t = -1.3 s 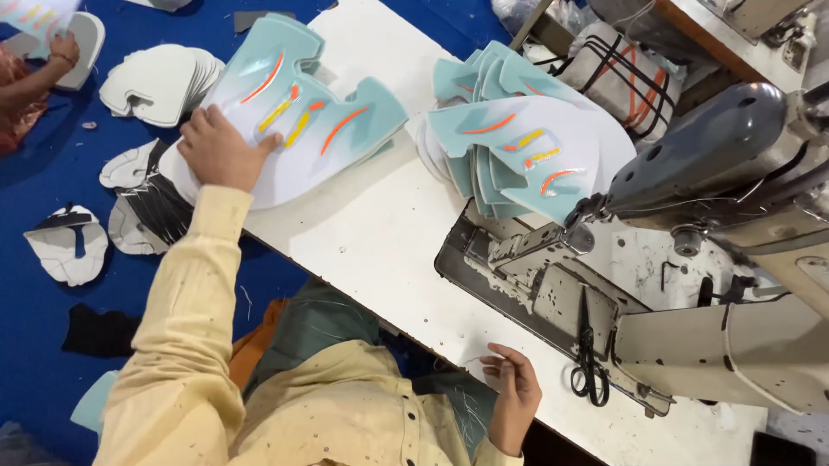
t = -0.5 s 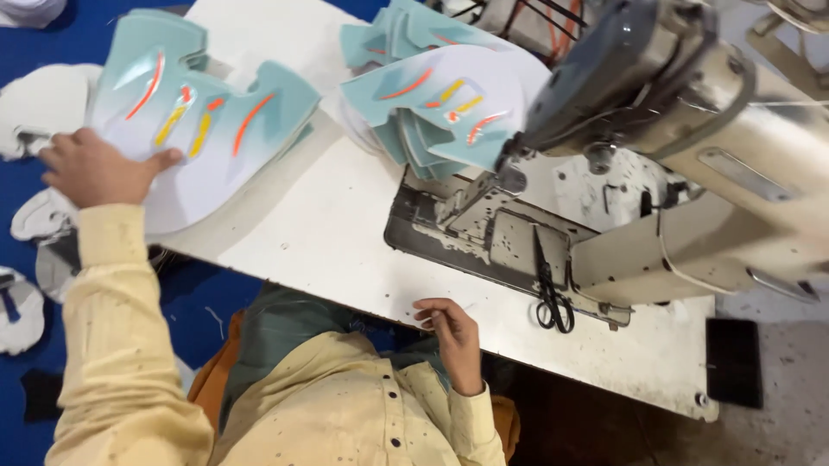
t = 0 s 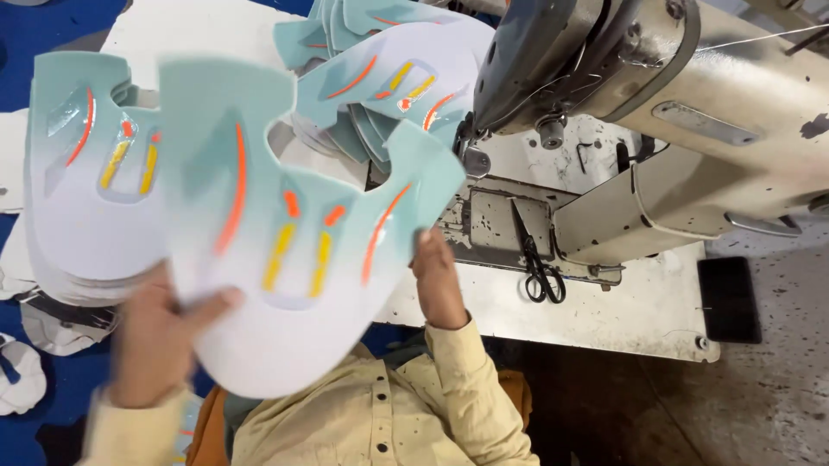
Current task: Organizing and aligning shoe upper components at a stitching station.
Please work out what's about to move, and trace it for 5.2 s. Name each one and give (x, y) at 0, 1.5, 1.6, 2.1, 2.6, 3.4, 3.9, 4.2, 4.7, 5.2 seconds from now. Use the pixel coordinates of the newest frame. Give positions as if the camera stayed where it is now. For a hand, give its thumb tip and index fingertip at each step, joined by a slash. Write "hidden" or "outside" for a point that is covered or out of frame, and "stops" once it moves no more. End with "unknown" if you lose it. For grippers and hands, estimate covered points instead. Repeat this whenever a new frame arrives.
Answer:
teal and white shoe upper: (403, 84) (403, 84) (403, 84) (395, 60) (402, 77) (372, 44) stops
teal and white shoe upper: (298, 239) (341, 251) (344, 248) (346, 252) (345, 281) (332, 239) (343, 189) (352, 152) (357, 102) (338, 89)
left hand: (232, 299)/(219, 256) (312, 314)/(308, 286) (316, 314)/(312, 285) (321, 315)/(311, 272) (326, 337)/(301, 285) (292, 292)/(295, 269) (308, 235)/(306, 215) (318, 196)/(315, 175) (328, 140)/(321, 122) (323, 135)/(315, 120)
right hand: (425, 232)/(414, 216) (662, 216)/(713, 204) (642, 197)/(655, 174) (441, 111)/(447, 91) (477, 99)/(483, 91) (411, 269)/(404, 251) (425, 213)/(412, 205) (427, 199)/(416, 188) (418, 200)/(398, 208) (429, 178)/(406, 190)

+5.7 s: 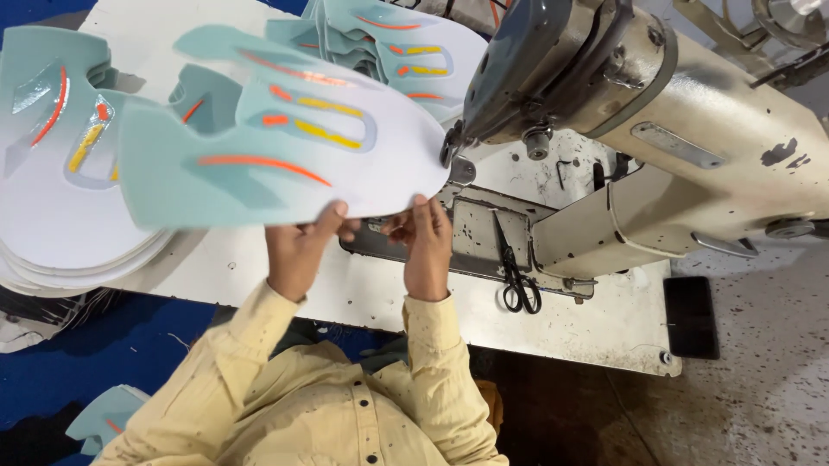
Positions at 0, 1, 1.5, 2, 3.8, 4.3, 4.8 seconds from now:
teal and white shoe upper: (308, 127) (354, 174) (364, 136) (373, 94) (408, 91) stops
teal and white shoe upper: (80, 155) (80, 155) (80, 155) (80, 155) (202, 192) (336, 276) (337, 262)
left hand: (340, 206)/(340, 196) (368, 267)/(336, 208) (389, 219)/(357, 163) (403, 163)/(368, 108) (97, 277)/(62, 229) (289, 361)/(284, 321) (299, 342)/(294, 302)
right hand: (424, 194)/(403, 209) (438, 198)/(423, 193) (437, 208)/(419, 204) (439, 202)/(417, 204) (385, 278)/(375, 255) (447, 209)/(423, 207) (446, 184)/(428, 187)

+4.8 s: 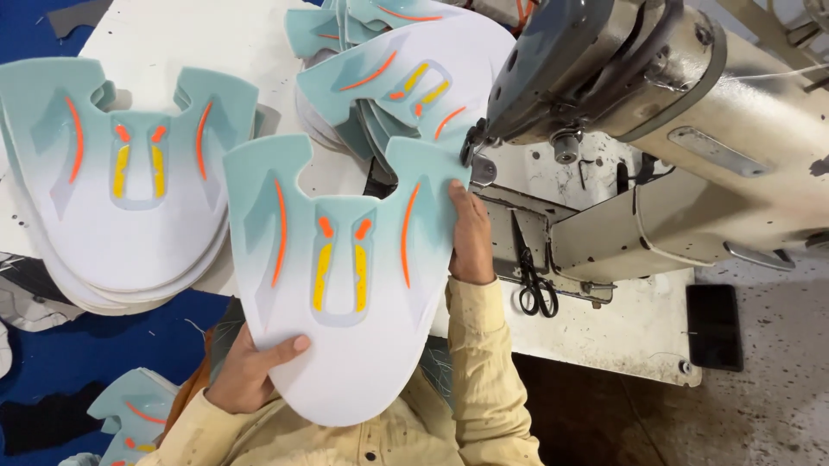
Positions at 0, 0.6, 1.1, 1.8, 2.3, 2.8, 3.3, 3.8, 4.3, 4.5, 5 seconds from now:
teal and white shoe upper: (417, 88) (417, 88) (417, 88) (433, 66) (436, 44) stops
teal and white shoe upper: (341, 265) (345, 245) (351, 236) (361, 261) (356, 238) (345, 254) (362, 197) (373, 139) (387, 97) (386, 84) (358, 83)
left hand: (303, 341)/(299, 300) (313, 316)/(315, 285) (327, 291)/(315, 276) (327, 294)/(312, 274) (323, 289)/(311, 277) (302, 315)/(304, 296) (319, 252)/(318, 229) (335, 189)/(329, 163) (352, 139)/(345, 114) (357, 130)/(346, 106) (347, 148)/(344, 133)
right hand: (458, 182)/(438, 184) (669, 256)/(697, 246) (510, 185)/(527, 145) (471, 104)/(466, 86) (484, 143)/(478, 138) (437, 260)/(418, 248) (452, 205)/(434, 209) (432, 228)/(418, 214) (441, 199)/(419, 202) (444, 190)/(422, 200) (452, 180)/(428, 190)

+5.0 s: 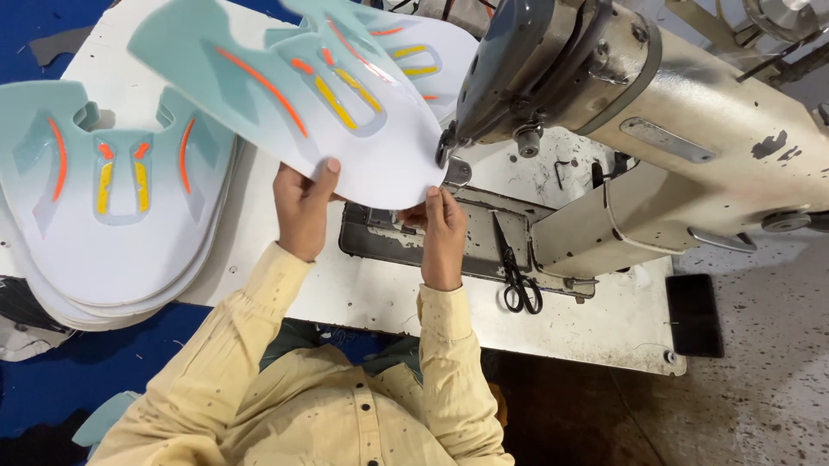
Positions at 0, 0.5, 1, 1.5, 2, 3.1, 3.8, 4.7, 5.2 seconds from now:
teal and white shoe upper: (339, 98) (304, 141) (332, 206) (344, 180) (359, 134) (379, 68) (406, 94) stops
teal and white shoe upper: (122, 189) (122, 189) (122, 189) (122, 189) (122, 189) (122, 189) (122, 189) (310, 266) (340, 276)
left hand: (331, 160)/(329, 146) (353, 229)/(355, 221) (323, 306)/(324, 241) (363, 268)/(333, 208) (382, 214)/(354, 163) (409, 124)/(376, 79) (230, 192)/(158, 162) (253, 307)/(212, 265) (299, 340)/(296, 305)
right hand: (434, 187)/(412, 197) (408, 203)/(398, 193) (435, 199)/(419, 195) (437, 197)/(418, 206) (437, 200)/(417, 201) (668, 243)/(704, 233) (435, 306)/(422, 301) (453, 253)/(417, 226) (443, 195)/(424, 198)

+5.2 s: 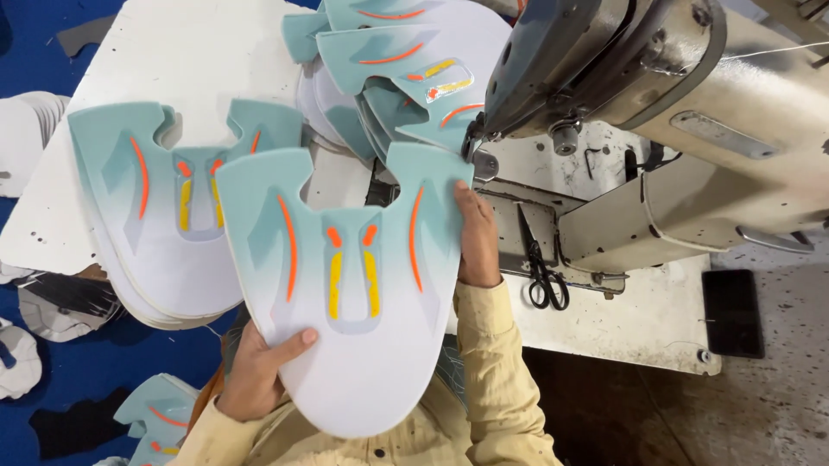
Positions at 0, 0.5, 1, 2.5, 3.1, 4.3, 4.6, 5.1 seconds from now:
teal and white shoe upper: (352, 274) (351, 243) (347, 255) (355, 245) (354, 229) (383, 105) (382, 85) (334, 100)
left hand: (311, 335)/(308, 298) (311, 300)/(304, 261) (309, 307)/(304, 277) (323, 288)/(310, 279) (308, 280)/(303, 261) (348, 139)/(336, 114) (352, 123)/(334, 97) (347, 173)/(343, 168)
right hand: (462, 186)/(441, 189) (618, 204)/(617, 185) (660, 250)/(714, 233) (522, 169)/(505, 164) (446, 242)/(427, 243) (448, 194)/(425, 193) (447, 187)/(424, 192) (459, 186)/(435, 201)

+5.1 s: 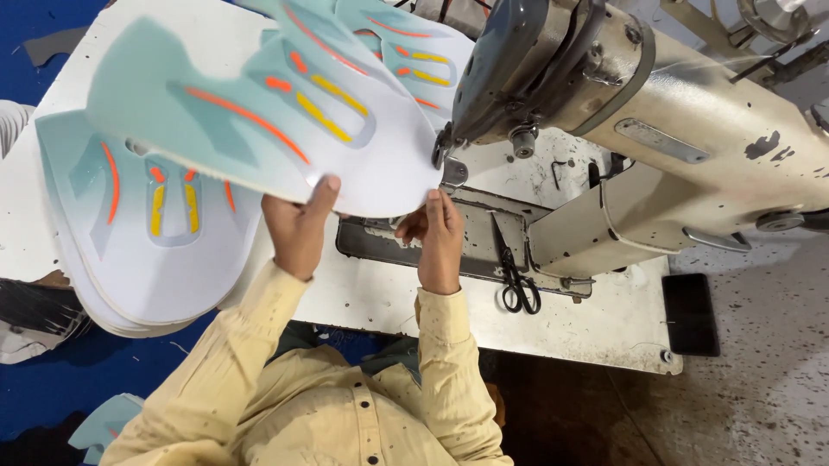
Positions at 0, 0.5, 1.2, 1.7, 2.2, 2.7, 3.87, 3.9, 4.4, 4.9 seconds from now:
teal and white shoe upper: (317, 109) (299, 170) (339, 178) (349, 138) (360, 101) (370, 62) (382, 91) stops
teal and white shoe upper: (172, 215) (172, 215) (172, 215) (172, 215) (172, 215) (172, 215) (155, 236) (154, 242) (173, 219) (325, 287)
left hand: (330, 177)/(327, 173) (284, 240)/(293, 218) (353, 266)/(336, 220) (371, 220)/(350, 176) (386, 170)/(368, 132) (396, 129)/(374, 90) (144, 270)/(45, 266) (140, 277)/(39, 278) (125, 257)/(70, 225) (278, 339)/(277, 308)
right hand: (436, 190)/(415, 205) (402, 207)/(395, 201) (431, 199)/(415, 192) (431, 200)/(412, 207) (428, 214)/(407, 220) (537, 196)/(539, 184) (464, 297)/(428, 300) (460, 295)/(424, 298) (362, 298)/(345, 300) (439, 213)/(416, 213)

